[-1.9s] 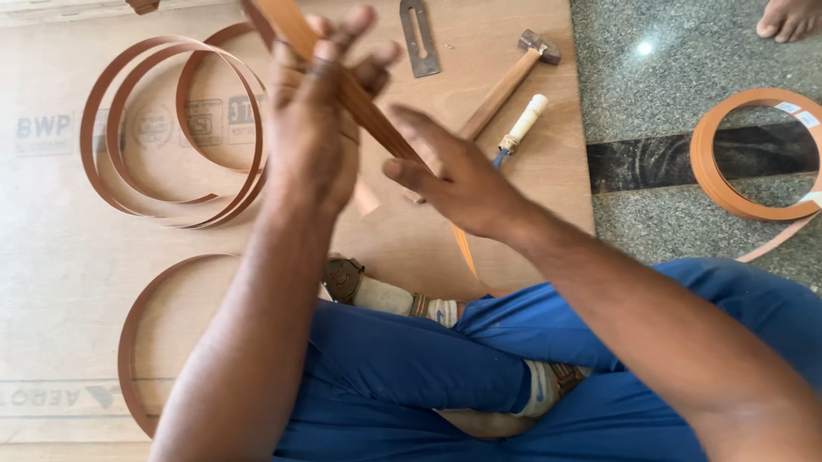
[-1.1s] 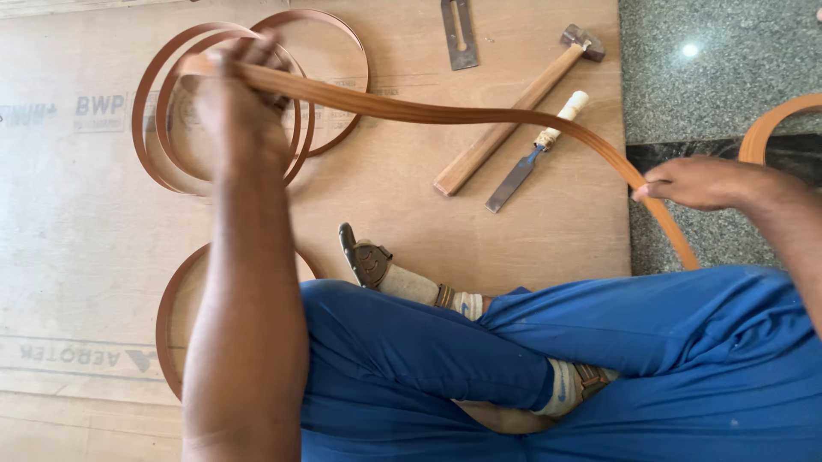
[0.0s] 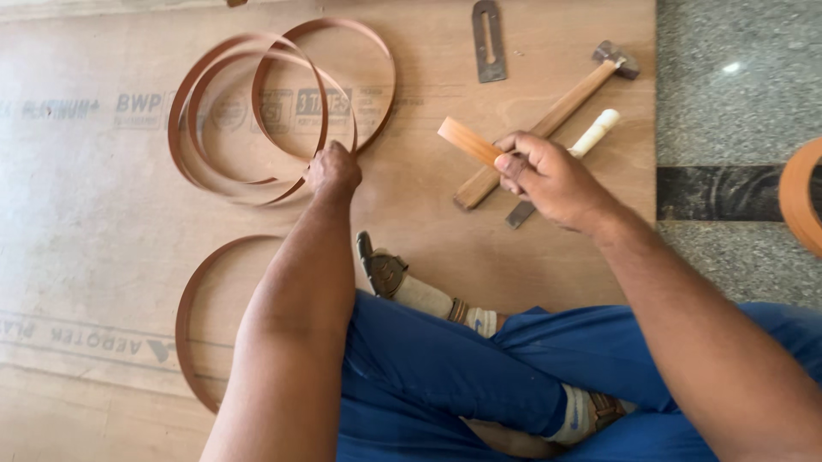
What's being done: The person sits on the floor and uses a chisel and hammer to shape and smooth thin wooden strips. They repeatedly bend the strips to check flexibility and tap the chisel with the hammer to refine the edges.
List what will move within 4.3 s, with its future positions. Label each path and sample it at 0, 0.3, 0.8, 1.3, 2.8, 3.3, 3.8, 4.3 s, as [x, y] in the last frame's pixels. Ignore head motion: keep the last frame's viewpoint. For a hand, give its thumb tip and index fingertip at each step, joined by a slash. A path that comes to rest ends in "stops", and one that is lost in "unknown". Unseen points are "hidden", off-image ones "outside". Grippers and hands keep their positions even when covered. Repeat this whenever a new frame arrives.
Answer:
orange-brown wood-grain edge strip: [495, 157] [504, 126] [505, 155] [633, 141] [554, 129] [555, 137] stops
curled brown wood-grain edge strip: [270, 118] [336, 38] [416, 55] [414, 139] [532, 99] [549, 118] stops
left hand: [345, 163]/[340, 154] [377, 59]/[409, 52] [442, 88]/[461, 92] [196, 37]/[213, 14] [498, 75]/[494, 39] [521, 107]/[521, 83] [525, 104]/[529, 96] [525, 105]/[525, 104]
right hand: [496, 160]/[488, 163] [505, 137]/[498, 150] [485, 179]/[487, 142] [614, 150]/[609, 158] [549, 148]/[513, 164] [548, 144]/[515, 163] [557, 148]/[546, 188] [560, 143]/[546, 190]

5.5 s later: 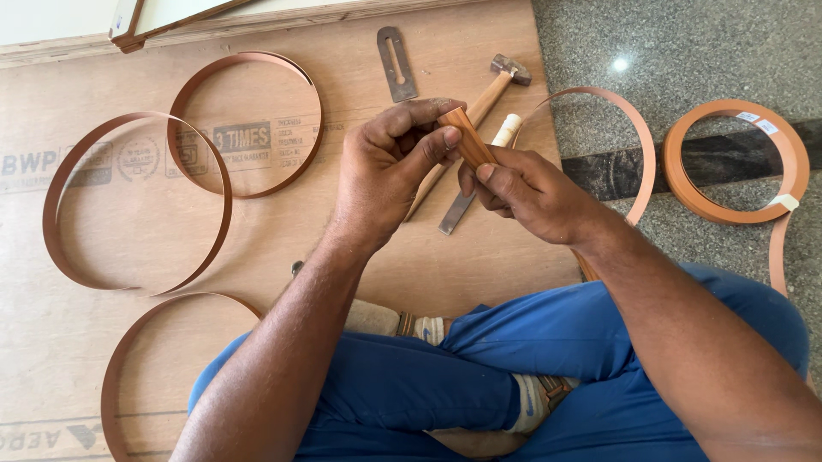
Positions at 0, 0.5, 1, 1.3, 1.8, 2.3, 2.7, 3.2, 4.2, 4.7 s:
orange-brown wood-grain edge strip: [477, 151] [474, 154] [460, 159] [449, 157] [502, 183] [485, 208] [475, 182] [478, 179] [475, 160] [469, 154]
curled brown wood-grain edge strip: [469, 141] [467, 144] [447, 150] [429, 148] [489, 177] [483, 208] [456, 176] [459, 174] [456, 156] [450, 146]
left hand: [452, 135]/[456, 108] [451, 134]/[455, 119] [401, 113]/[409, 113] [329, 95]/[336, 96] [341, 108]/[315, 76] [464, 207]/[457, 210] [382, 169]/[374, 182] [354, 163]/[341, 185] [333, 156]/[323, 177] [315, 137]/[307, 158]
right hand: [487, 162]/[471, 196] [487, 168]/[469, 203] [473, 175]/[465, 201] [501, 183]/[505, 212] [515, 192]/[523, 213] [497, 221]/[500, 224] [518, 198]/[531, 217] [541, 216]/[557, 216] [564, 192]/[562, 182] [570, 196]/[579, 195]

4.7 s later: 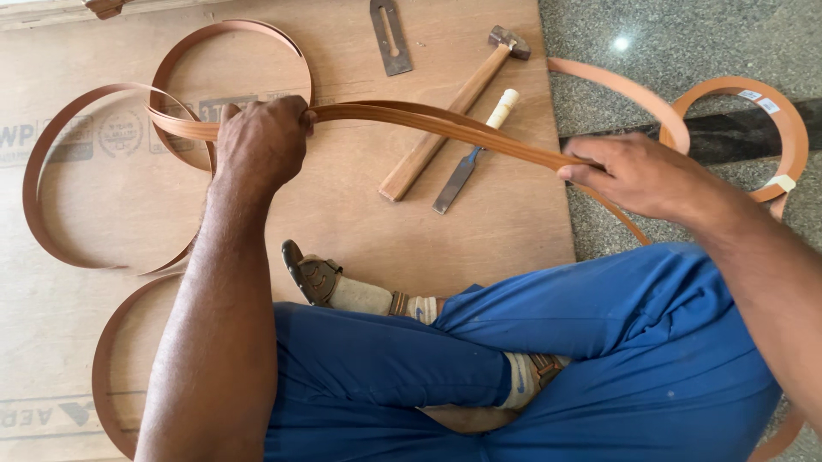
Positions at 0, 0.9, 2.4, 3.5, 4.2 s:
orange-brown wood-grain edge strip: [469, 131] [427, 152] [493, 138] [482, 124] [463, 120]
curled brown wood-grain edge strip: [450, 122] [421, 151] [486, 137] [477, 120] [456, 114]
left hand: [312, 110]/[304, 132] [373, 145]/[380, 151] [415, 161]/[407, 144] [446, 119]/[460, 81] [410, 87]/[418, 74]
right hand: [569, 175]/[578, 175] [441, 162]/[443, 141] [540, 159]/[540, 177] [487, 145]/[484, 95] [489, 153]/[473, 110]

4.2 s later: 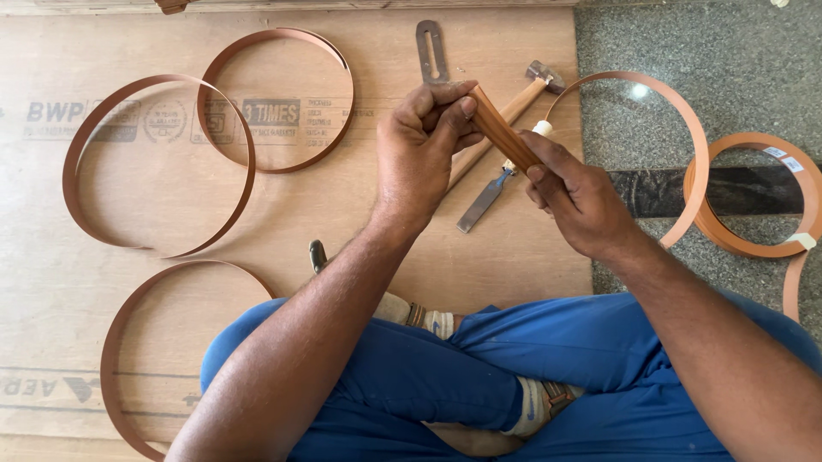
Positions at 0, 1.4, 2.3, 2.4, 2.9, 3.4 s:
orange-brown wood-grain edge strip: [510, 139] [517, 141] [480, 141] [480, 139] [499, 145] [482, 137]
curled brown wood-grain edge strip: [503, 132] [510, 133] [468, 133] [468, 131] [493, 141] [464, 127]
left hand: [466, 102]/[473, 90] [497, 134]/[505, 132] [382, 74]/[394, 81] [393, 75]/[405, 83] [470, 120]/[484, 117] [356, 67]/[368, 61]
right hand: [530, 173]/[518, 130] [532, 165]/[525, 147] [523, 172]/[521, 185] [524, 171]/[520, 185] [518, 166]/[514, 190] [554, 178]/[558, 205]

